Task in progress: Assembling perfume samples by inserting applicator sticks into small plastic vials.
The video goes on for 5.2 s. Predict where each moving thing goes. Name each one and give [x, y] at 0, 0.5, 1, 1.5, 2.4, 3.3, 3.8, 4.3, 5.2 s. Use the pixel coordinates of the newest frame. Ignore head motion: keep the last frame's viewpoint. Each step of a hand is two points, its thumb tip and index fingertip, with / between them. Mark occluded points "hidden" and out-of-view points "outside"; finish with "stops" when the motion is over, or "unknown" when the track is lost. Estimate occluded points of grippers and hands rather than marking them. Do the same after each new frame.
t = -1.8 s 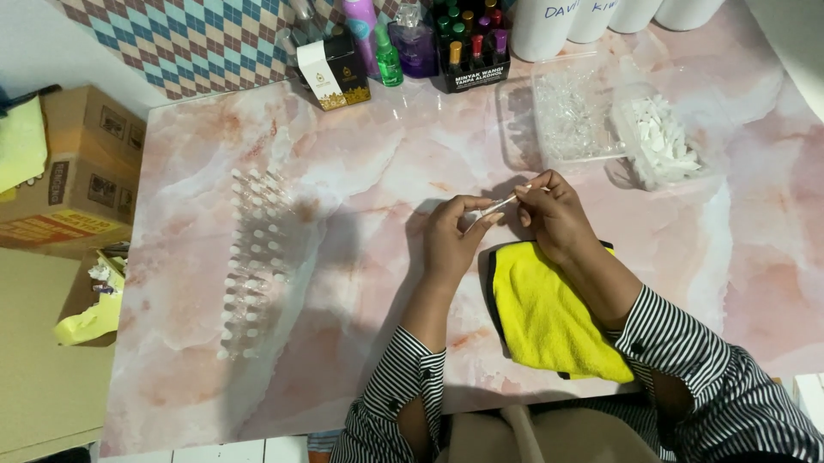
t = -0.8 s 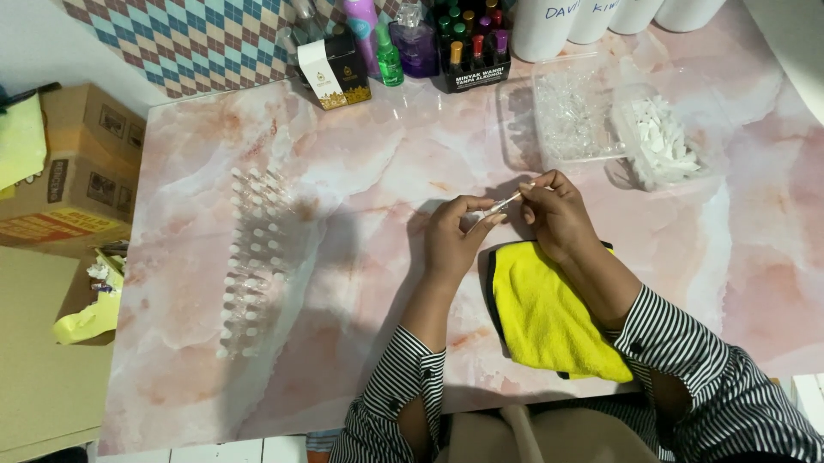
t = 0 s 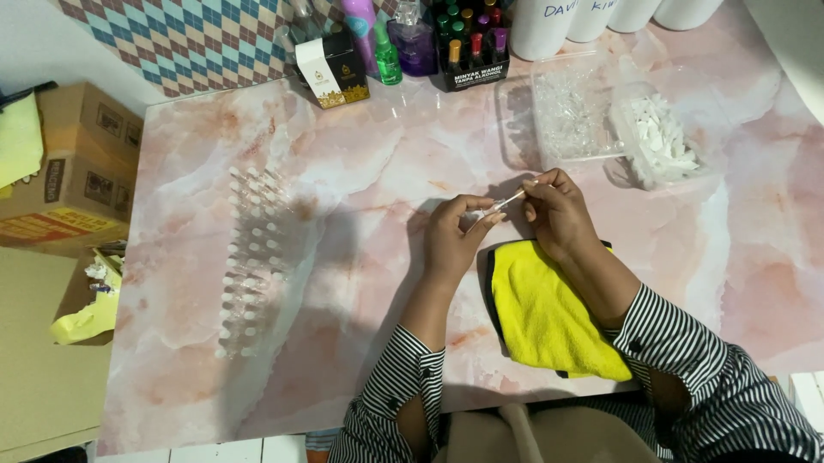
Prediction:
left hand: [503, 217]/[493, 206] [497, 214]/[488, 202] [491, 209]/[484, 200] [492, 206]/[487, 201] [471, 198]/[475, 210] [495, 214]/[489, 202] [490, 210]/[480, 201] [476, 199]/[484, 216] [492, 213]/[484, 201]

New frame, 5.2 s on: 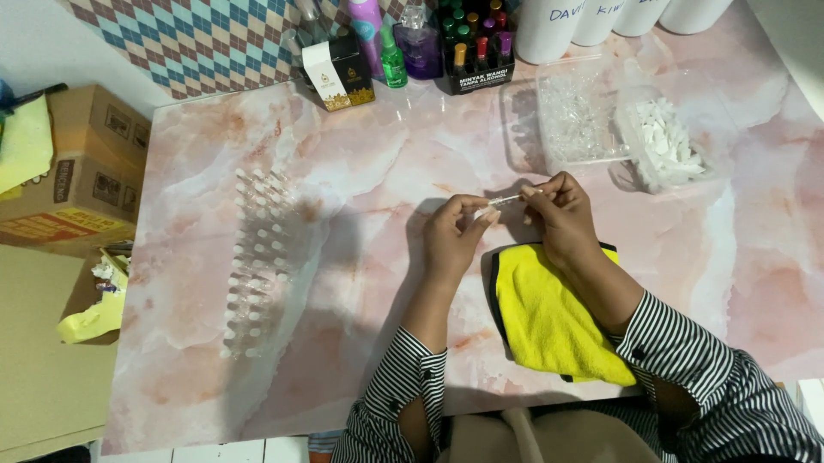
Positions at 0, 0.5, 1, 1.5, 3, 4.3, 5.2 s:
left hand: [496, 216]/[488, 204] [493, 206]/[493, 221] [492, 209]/[486, 203] [503, 222]/[493, 205] [504, 212]/[497, 228] [490, 209]/[484, 205] [502, 212]/[498, 222]

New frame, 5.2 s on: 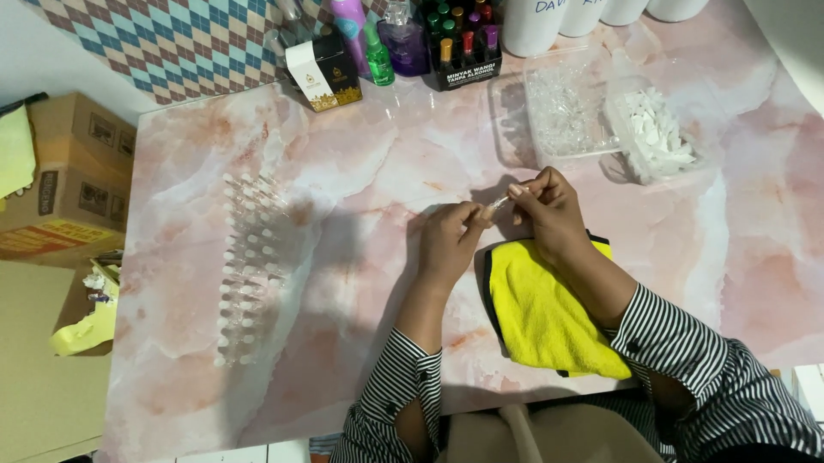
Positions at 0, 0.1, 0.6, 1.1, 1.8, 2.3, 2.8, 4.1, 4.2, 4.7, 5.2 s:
left hand: [493, 210]/[489, 219] [489, 208]/[486, 224] [480, 205]/[480, 200] [483, 209]/[479, 200] [486, 212]/[477, 204] [495, 217]/[484, 204] [484, 208]/[482, 206] [483, 209]/[480, 201] [490, 215]/[482, 203] [492, 219]/[484, 206] [488, 213]/[490, 198]

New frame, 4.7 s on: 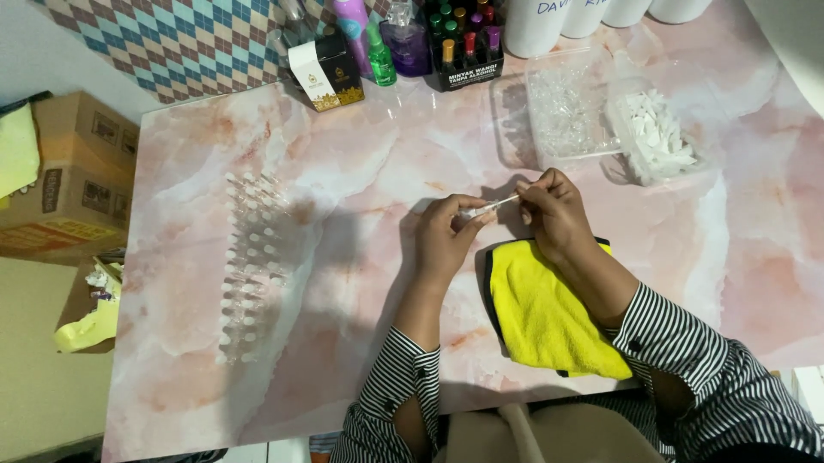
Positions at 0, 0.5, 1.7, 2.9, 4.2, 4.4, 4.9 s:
left hand: [492, 220]/[485, 207] [488, 213]/[490, 199] [490, 221]/[491, 204] [474, 208]/[473, 195] [486, 217]/[480, 204] [485, 219]/[481, 208] [478, 208]/[472, 193]
right hand: [520, 184]/[535, 192] [523, 181]/[536, 187] [645, 164]/[631, 142] [494, 194]/[491, 177] [472, 225]/[489, 194] [476, 221]/[490, 198] [479, 222]/[486, 179]

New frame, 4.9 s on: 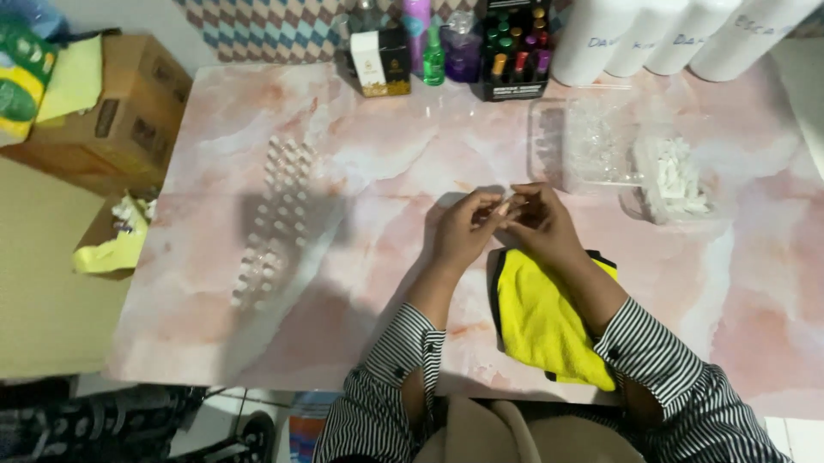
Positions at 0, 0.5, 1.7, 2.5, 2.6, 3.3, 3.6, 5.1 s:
small clear vial: [500, 206] [490, 213] [301, 269] hidden hidden hidden hidden hidden
white applicator cap: [509, 195] [495, 200] [300, 262] hidden hidden hidden hidden hidden
small clear vial: hidden hidden hidden hidden hidden hidden [597, 143] [460, 199]
left hand: [503, 211]/[500, 196] [492, 216]/[489, 202] [311, 295]/[295, 271] [450, 297]/[423, 250] [491, 295]/[475, 240] [596, 175]/[594, 144] [592, 175]/[593, 145] [463, 202]/[460, 184]
right hand: [500, 225]/[515, 187] [500, 216]/[503, 191] [309, 270]/[317, 253] [460, 274]/[464, 256] [497, 267]/[499, 250] [583, 155]/[589, 122] [595, 152]/[598, 134] [508, 212]/[501, 194]

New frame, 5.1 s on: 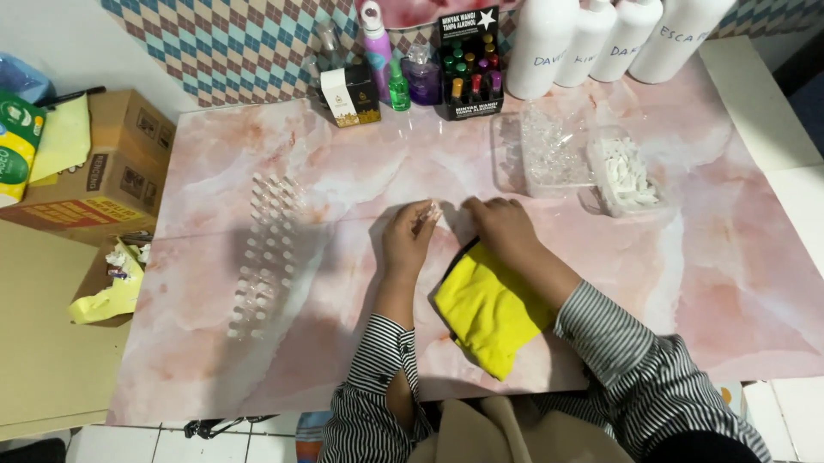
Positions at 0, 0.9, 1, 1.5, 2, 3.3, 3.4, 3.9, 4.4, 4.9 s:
white cotton swab: hidden [478, 200] [477, 204] [460, 219] stops
small clear vial: [431, 215] [449, 218] [449, 219] [444, 227] [443, 226] [451, 222] [451, 226] [451, 220] [452, 221] [448, 227]
left hand: [435, 218]/[430, 202] [452, 232]/[450, 216] [452, 232]/[451, 216] [455, 233]/[450, 217] [453, 235]/[450, 217] [449, 213]/[455, 214] [451, 215]/[456, 214] [458, 223]/[459, 213] [459, 221]/[459, 211] [467, 232]/[458, 212]
right hand: [478, 222]/[469, 206] [490, 194]/[497, 191] [488, 197]/[497, 193] [470, 216]/[477, 210] [471, 220]/[479, 215] [475, 213]/[484, 208] stops

